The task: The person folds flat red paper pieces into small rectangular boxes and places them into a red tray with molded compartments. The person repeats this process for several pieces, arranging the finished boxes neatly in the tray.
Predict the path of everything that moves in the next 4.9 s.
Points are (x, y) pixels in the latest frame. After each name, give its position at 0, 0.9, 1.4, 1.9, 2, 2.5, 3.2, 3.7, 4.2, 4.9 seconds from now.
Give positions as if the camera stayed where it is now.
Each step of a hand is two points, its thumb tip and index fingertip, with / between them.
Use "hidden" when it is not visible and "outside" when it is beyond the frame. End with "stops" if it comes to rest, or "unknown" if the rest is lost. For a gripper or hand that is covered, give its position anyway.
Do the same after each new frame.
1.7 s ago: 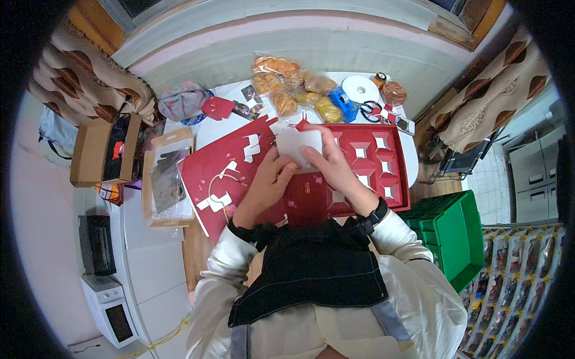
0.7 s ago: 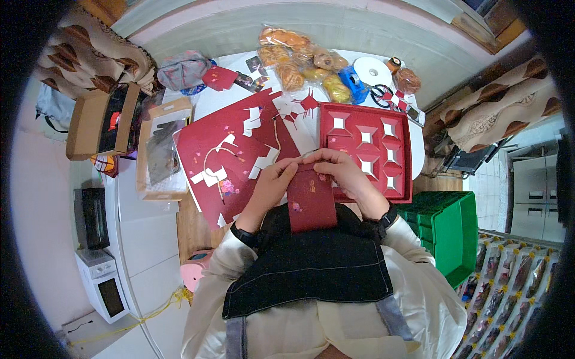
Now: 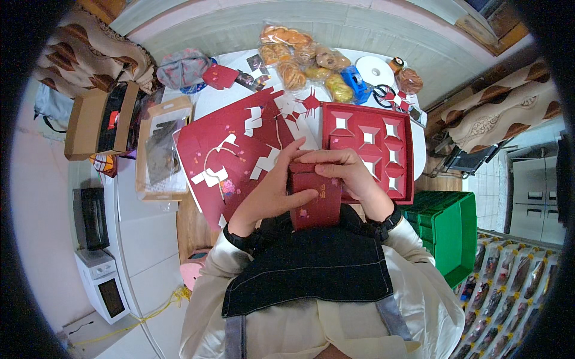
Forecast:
small red paper box: (315, 194) (301, 169) (299, 169) (301, 153) (304, 162) (293, 190) (298, 199) (298, 204) (298, 207) (308, 161)
left hand: (315, 195)/(304, 139) (270, 143)/(278, 126) (285, 184)/(280, 142) (281, 173)/(273, 149) (278, 183)/(270, 147) (281, 184)/(280, 164) (277, 182)/(281, 163) (278, 183)/(288, 179) (279, 184)/(294, 176) (301, 157)/(293, 131)
right hand: (317, 170)/(302, 160) (327, 172)/(318, 131) (309, 158)/(296, 134) (309, 166)/(301, 149) (317, 168)/(311, 167) (295, 193)/(296, 184) (298, 171)/(299, 170) (299, 176)/(302, 177) (297, 194)/(296, 187) (332, 162)/(334, 131)

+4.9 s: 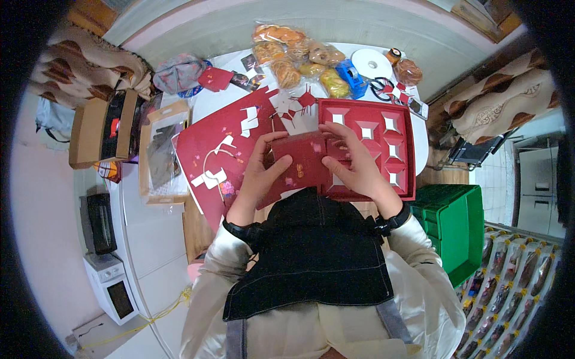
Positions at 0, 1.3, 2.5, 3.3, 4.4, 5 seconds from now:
small red paper box: (299, 162) (339, 163) (356, 111) (389, 121) (390, 124) (347, 116)
left hand: (291, 157)/(283, 132) (323, 160)/(326, 143) (327, 123)/(316, 106) (350, 123)/(355, 116) (339, 118)/(344, 106) (334, 129)/(319, 113)
right hand: (323, 162)/(324, 129) (339, 203)/(348, 145) (355, 116)/(383, 106) (389, 125)/(408, 123) (385, 131)/(408, 120) (335, 125)/(346, 103)

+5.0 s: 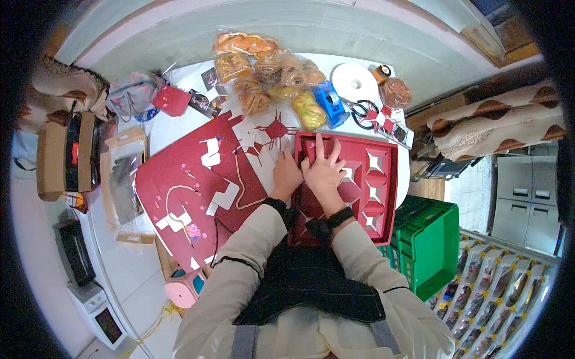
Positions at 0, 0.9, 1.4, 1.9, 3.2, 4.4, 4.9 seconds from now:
small red paper box: (322, 154) (317, 158) (316, 158) (316, 159) (314, 166) stops
small red paper box: (235, 212) (235, 212) (235, 212) (235, 212) (227, 202) (216, 249) (222, 229)
red tray with compartments: (344, 188) (342, 190) (343, 193) (343, 193) (341, 192) (340, 219) (340, 219)
left hand: (305, 161)/(289, 141) (302, 170)/(293, 151) (302, 171)/(294, 152) (296, 173)/(292, 153) (201, 186)/(205, 193) (212, 226)/(198, 208) (245, 210)/(205, 179)
right hand: (307, 161)/(321, 134) (306, 173)/(317, 136) (301, 173)/(310, 138) (305, 167)/(311, 141) (355, 205)/(350, 199) (237, 226)/(245, 214) (229, 210)/(234, 202)

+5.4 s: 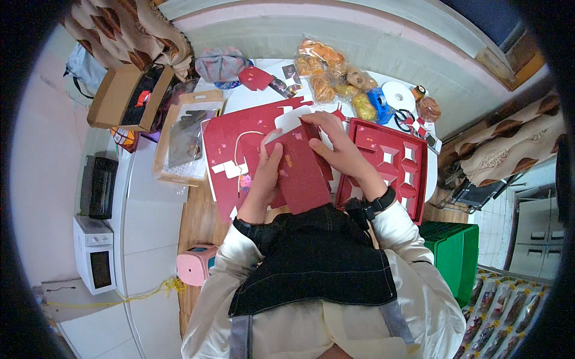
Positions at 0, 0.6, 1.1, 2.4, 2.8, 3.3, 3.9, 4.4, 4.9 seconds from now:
small red paper box: (299, 167) (311, 181) (318, 194) (330, 210) (324, 159) (319, 137) (313, 182) (325, 181) (319, 202)
left hand: (280, 144)/(279, 133) (293, 158)/(297, 155) (294, 157)/(305, 159) (315, 190)/(328, 177) (293, 156)/(289, 130) (293, 150)/(286, 136) (304, 189)/(306, 170) (306, 177)/(302, 168) (305, 193)/(305, 178)
right hand: (312, 143)/(307, 120) (321, 144)/(324, 128) (323, 161)/(313, 159) (336, 191)/(326, 181) (338, 178)/(336, 135) (335, 150)/(348, 120) (322, 173)/(322, 162) (332, 171)/(332, 150) (319, 180)/(316, 178)

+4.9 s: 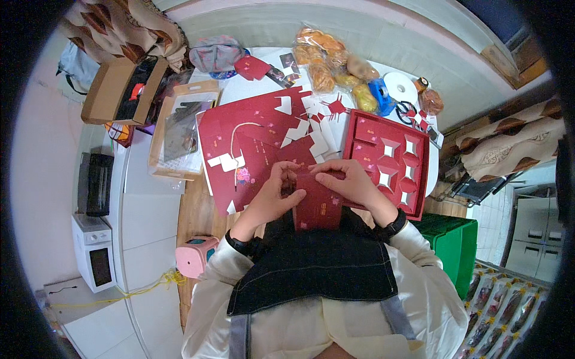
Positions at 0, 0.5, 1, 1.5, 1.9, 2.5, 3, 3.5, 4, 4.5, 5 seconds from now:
left hand: (303, 190)/(303, 173) (305, 175)/(306, 176) (306, 174)/(312, 173) (305, 177)/(309, 179) (305, 180)/(315, 179) (303, 180)/(312, 182) (300, 179)/(310, 183) (299, 175)/(307, 182) (302, 171)/(310, 172) (306, 171)/(311, 178) (306, 174)/(308, 182)
right hand: (318, 176)/(314, 173) (317, 174)/(312, 163) (321, 170)/(316, 169) (321, 172)/(317, 176) (321, 181)/(319, 185) (320, 188)/(320, 181) (318, 186)/(321, 186) (316, 184)/(326, 190) (321, 192)/(316, 177) (321, 196)/(320, 181) (321, 204)/(322, 183)

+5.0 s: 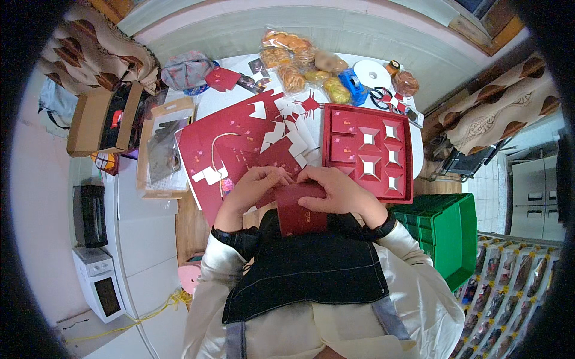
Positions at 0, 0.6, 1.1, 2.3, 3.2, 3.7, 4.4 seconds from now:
small red paper box: (301, 209) (302, 214) (303, 216) (320, 179) (376, 146) (367, 142) (378, 131)
left hand: (284, 175)/(288, 183) (288, 186)/(288, 189) (296, 200)/(306, 180) (313, 199)/(305, 147) (353, 147)/(351, 132) (337, 154)/(332, 132) (336, 154)/(337, 132)
right hand: (302, 203)/(301, 182) (299, 206)/(298, 188) (303, 213)/(298, 192) (329, 201)/(330, 156) (373, 166)/(378, 132) (375, 156)/(364, 127) (376, 147)/(377, 116)

